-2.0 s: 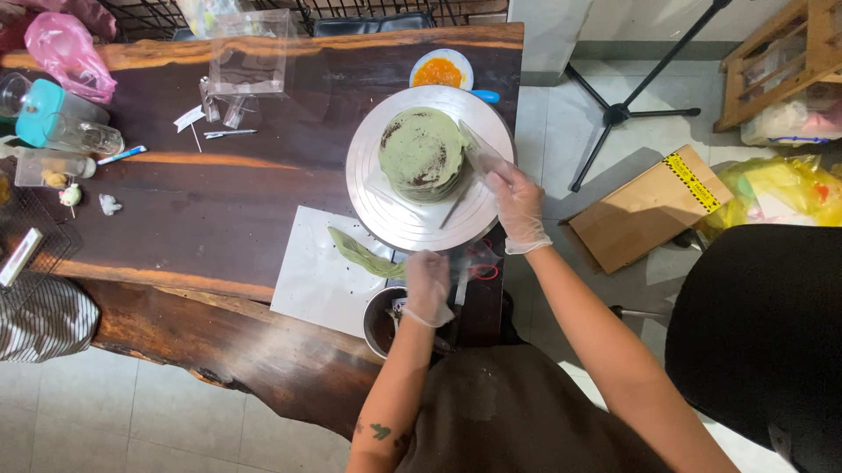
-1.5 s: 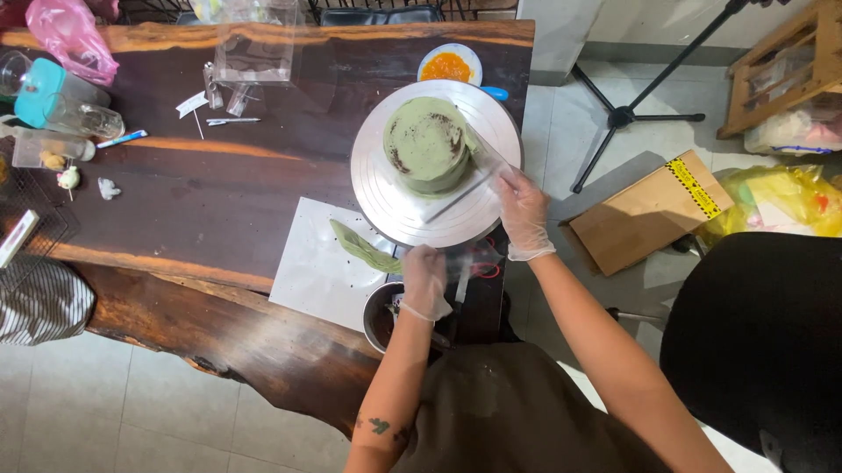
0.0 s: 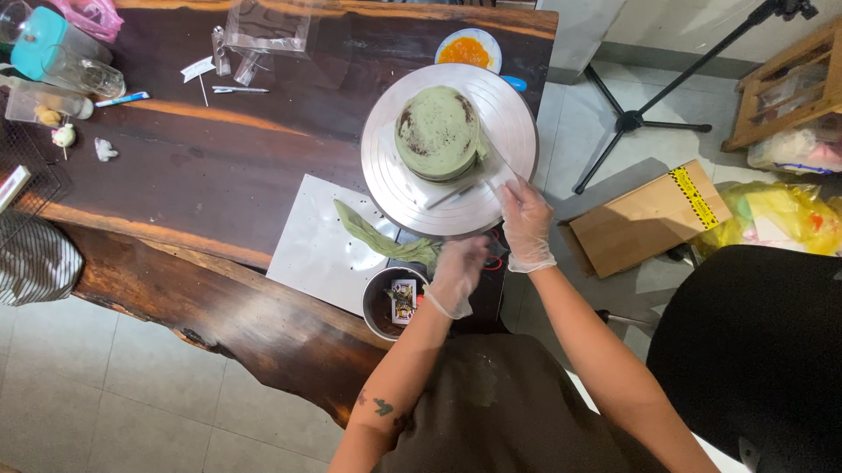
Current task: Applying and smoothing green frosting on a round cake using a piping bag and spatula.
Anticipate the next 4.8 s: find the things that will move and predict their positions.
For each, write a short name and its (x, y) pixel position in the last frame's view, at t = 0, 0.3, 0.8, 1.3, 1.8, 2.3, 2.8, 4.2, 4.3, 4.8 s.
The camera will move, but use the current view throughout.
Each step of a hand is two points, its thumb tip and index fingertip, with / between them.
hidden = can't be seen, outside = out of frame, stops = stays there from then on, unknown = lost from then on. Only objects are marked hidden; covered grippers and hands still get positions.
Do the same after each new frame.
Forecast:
clear plastic cake scraper: (493, 160) (499, 161) (496, 179) (520, 182) (338, 254) (261, 345) (313, 313) (392, 284) (393, 281) (392, 266)
offset spatula with dark handle: (440, 329) (440, 329) (440, 329) (440, 329) (440, 329) (413, 299) (455, 262) (474, 240) (475, 248) (476, 288)
left hand: (479, 241)/(465, 230) (462, 241)/(453, 236) (488, 247)/(477, 234) (482, 246)/(475, 233) (333, 281)/(353, 283) (232, 372)/(236, 377) (270, 288)/(287, 287) (369, 240)/(379, 241) (368, 238)/(379, 239) (364, 229)/(373, 233)
right hand: (499, 187)/(506, 179) (503, 190)/(507, 185) (498, 199)/(502, 194) (537, 213)/(540, 204) (419, 295)/(426, 250) (422, 316)/(409, 302) (487, 287)/(468, 256) (516, 243)/(502, 229) (514, 249)/(498, 238) (505, 288)/(491, 278)

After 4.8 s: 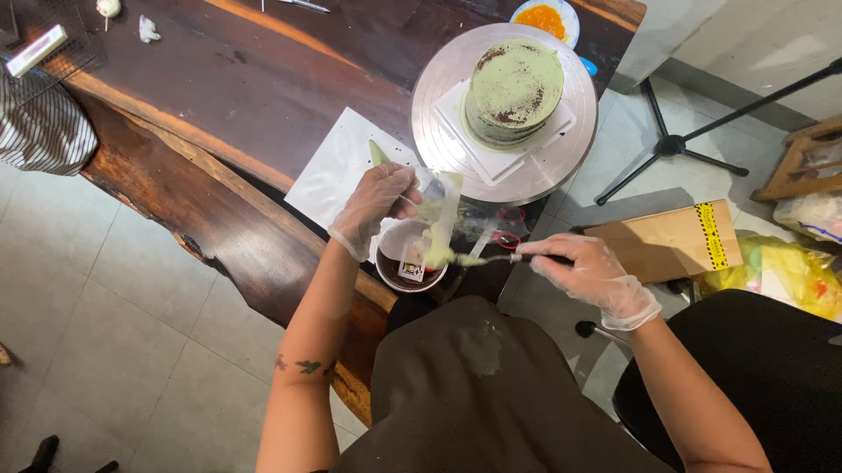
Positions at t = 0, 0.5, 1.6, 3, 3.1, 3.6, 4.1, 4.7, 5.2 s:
clear plastic cake scraper: (428, 218) (499, 232) (412, 168) (433, 167) (436, 167) (435, 167) (438, 168) (443, 173) (432, 155)
offset spatula with dark handle: (507, 259) (575, 223) (444, 123) (429, 99) (428, 96) (427, 82) (446, 69) (457, 50) (437, 82)
left hand: (411, 173)/(416, 180) (480, 197)/(485, 202) (384, 167)/(391, 174) (402, 165)/(410, 163) (403, 165)/(413, 162) (402, 167)/(410, 167) (404, 168)/(411, 177) (407, 174)/(417, 169) (391, 160)/(411, 143)
right hand: (537, 265)/(524, 253) (594, 237)/(585, 222) (483, 96)/(482, 99) (445, 54)/(467, 53) (445, 40)/(465, 45) (446, 29)/(471, 26) (467, 23)/(481, 16) (482, 4)/outside (456, 26)/(470, 25)

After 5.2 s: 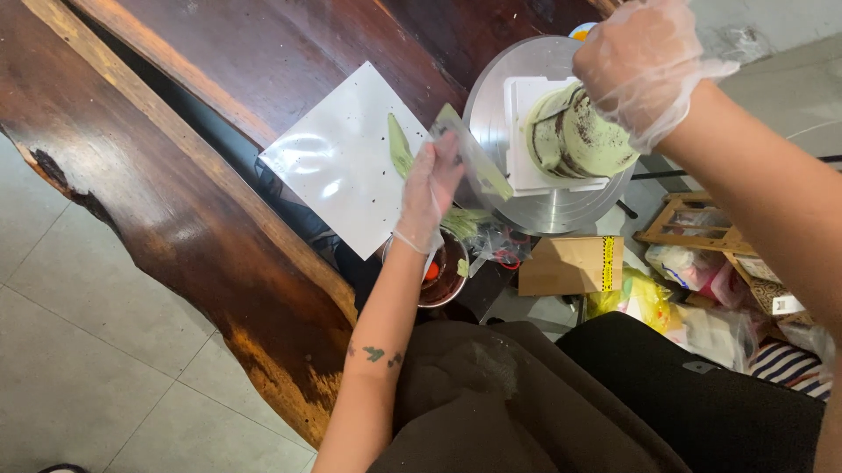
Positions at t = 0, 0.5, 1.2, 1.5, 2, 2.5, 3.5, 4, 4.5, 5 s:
green frosted cake on white board: (581, 131) (557, 131) (568, 134) (565, 132) (562, 131) (556, 136) (562, 140) (556, 140) (550, 127) (549, 137)
clear plastic cake scraper: (470, 158) (475, 151) (483, 131) (484, 129) (486, 121) (486, 107) (485, 121) (482, 121) (471, 101) (473, 133)
offset spatula with dark handle: (568, 108) (553, 151) (561, 120) (560, 149) (555, 146) (546, 125) (542, 123) (539, 135) (536, 141) (534, 146)
left hand: (427, 147)/(442, 131) (432, 137)/(444, 147) (431, 114)/(446, 121) (432, 112)/(444, 119) (433, 104)/(451, 97) (433, 89)/(454, 84) (431, 106)/(447, 107) (427, 108)/(447, 108) (426, 87)/(445, 82) (427, 113)/(449, 118)
right hand: (605, 53)/(616, 59) (581, 112)/(585, 102) (574, 73)/(603, 89) (607, 125)/(605, 126) (589, 127)/(607, 112) (599, 112)/(592, 114) (553, 69)/(573, 72) (568, 107)/(581, 95) (567, 136)/(568, 137) (550, 95)/(565, 87)

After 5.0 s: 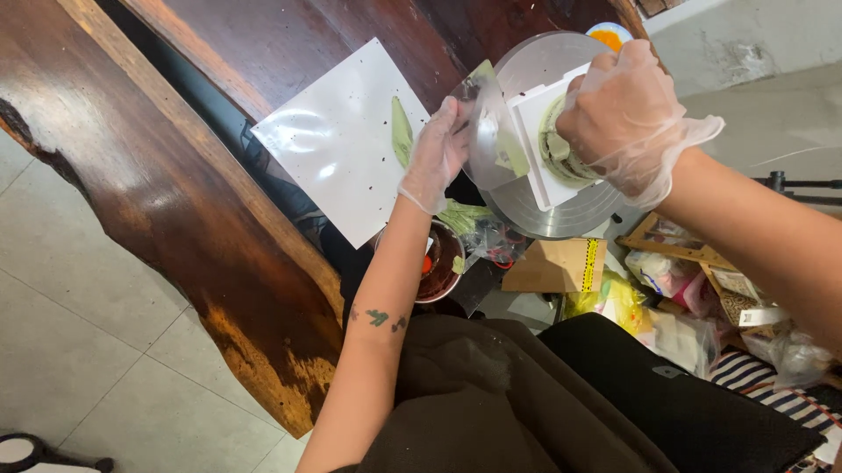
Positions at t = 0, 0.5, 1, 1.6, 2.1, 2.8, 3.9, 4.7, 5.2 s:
green frosted cake on white board: (568, 138) (565, 139) (571, 141) (596, 131) (597, 129) (600, 125) (600, 125) (601, 129) (595, 125)
clear plastic cake scraper: (492, 127) (488, 113) (489, 109) (489, 107) (481, 136) (394, 124) (631, 249) (651, 220) (652, 209)
offset spatula with dark handle: (559, 147) (552, 144) (556, 136) (599, 188) (687, 165) (533, 264) (475, 246) stops
left hand: (447, 101)/(469, 109) (439, 91)/(451, 102) (440, 90)/(457, 97) (441, 90)/(453, 99) (441, 109)/(458, 122) (379, 117)/(390, 132) (521, 183)/(522, 174) (517, 127)/(555, 77) (517, 128)/(556, 85)
right hand: (585, 95)/(601, 89) (589, 134)/(590, 130) (598, 114)/(609, 101) (683, 201)/(674, 189) (717, 191)/(721, 172) (539, 276)/(542, 259) (600, 259)/(592, 226) (642, 211)/(641, 193) (640, 207)/(642, 187)

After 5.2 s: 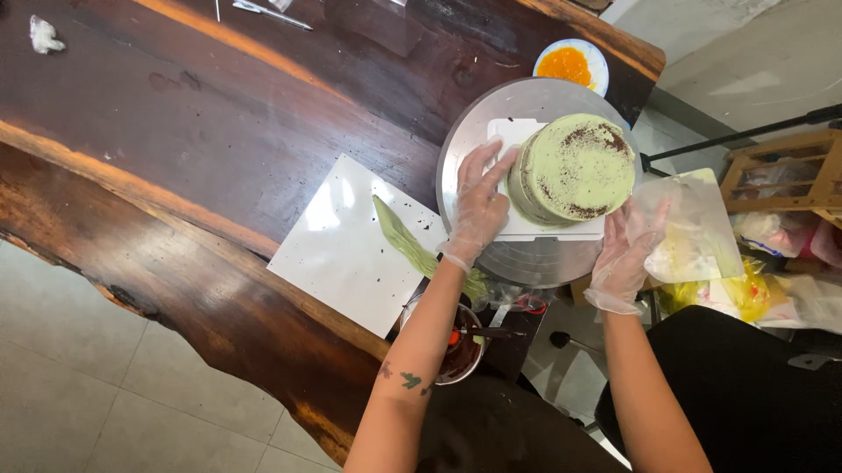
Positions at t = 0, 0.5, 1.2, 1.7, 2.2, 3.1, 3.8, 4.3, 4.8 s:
round silver cake turntable: (537, 184) (538, 186) (553, 184) (560, 184) (560, 184) (560, 184) (560, 184) (519, 184) (526, 175)
green frosted cake on white board: (572, 169) (570, 173) (562, 168) (559, 167) (555, 168) (570, 168) (564, 170) (526, 165) (535, 158)
clear plastic cake scraper: (687, 227) (686, 227) (681, 225) (661, 221) (646, 219) (649, 219) (643, 220) (616, 180) (604, 185)
left hand: (495, 200)/(514, 149) (494, 204)/(514, 146) (512, 210)/(523, 156) (557, 236)/(517, 148) (555, 231)/(511, 151) (575, 242)/(514, 147) (577, 241)/(514, 150) (456, 218)/(418, 182) (473, 253)/(443, 236)
right hand: (667, 233)/(670, 200) (660, 235)/(661, 199) (654, 233)/(652, 192) (629, 230)/(644, 193) (613, 229)/(638, 196) (614, 230)/(640, 196) (608, 228)/(634, 195) (615, 205)/(627, 197) (611, 213)/(610, 201)

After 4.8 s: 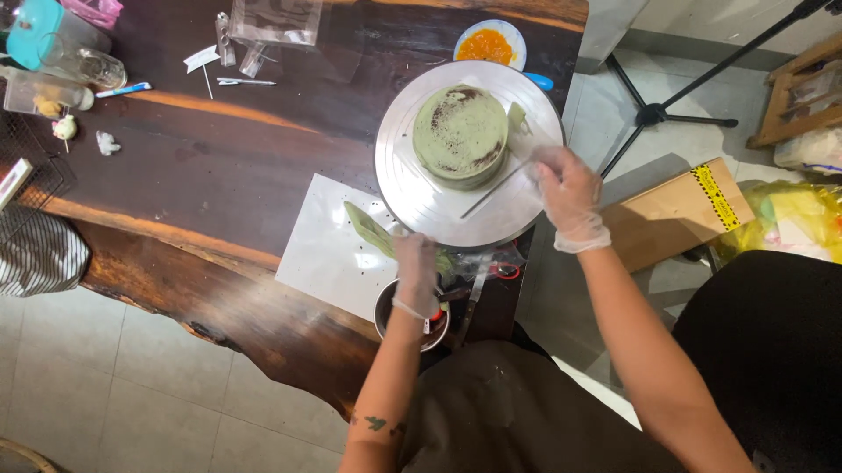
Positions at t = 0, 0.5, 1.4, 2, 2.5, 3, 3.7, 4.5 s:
clear plastic cake scraper: (524, 142) (523, 159) (516, 165) (510, 171) (508, 175) (506, 178) (464, 196) (490, 183)
left hand: (427, 234)/(402, 226) (442, 248)/(436, 251) (501, 252)/(496, 242) (490, 245)/(480, 238) (463, 243)/(447, 234) (469, 242)/(459, 249) (483, 248)/(479, 256) (418, 246)/(393, 233)
right hand: (538, 166)/(535, 155) (522, 191)/(532, 181) (511, 199)/(522, 190) (507, 206)/(517, 198) (505, 207)/(517, 200) (504, 211)/(514, 204) (481, 212)/(483, 207) (513, 196)/(515, 193)

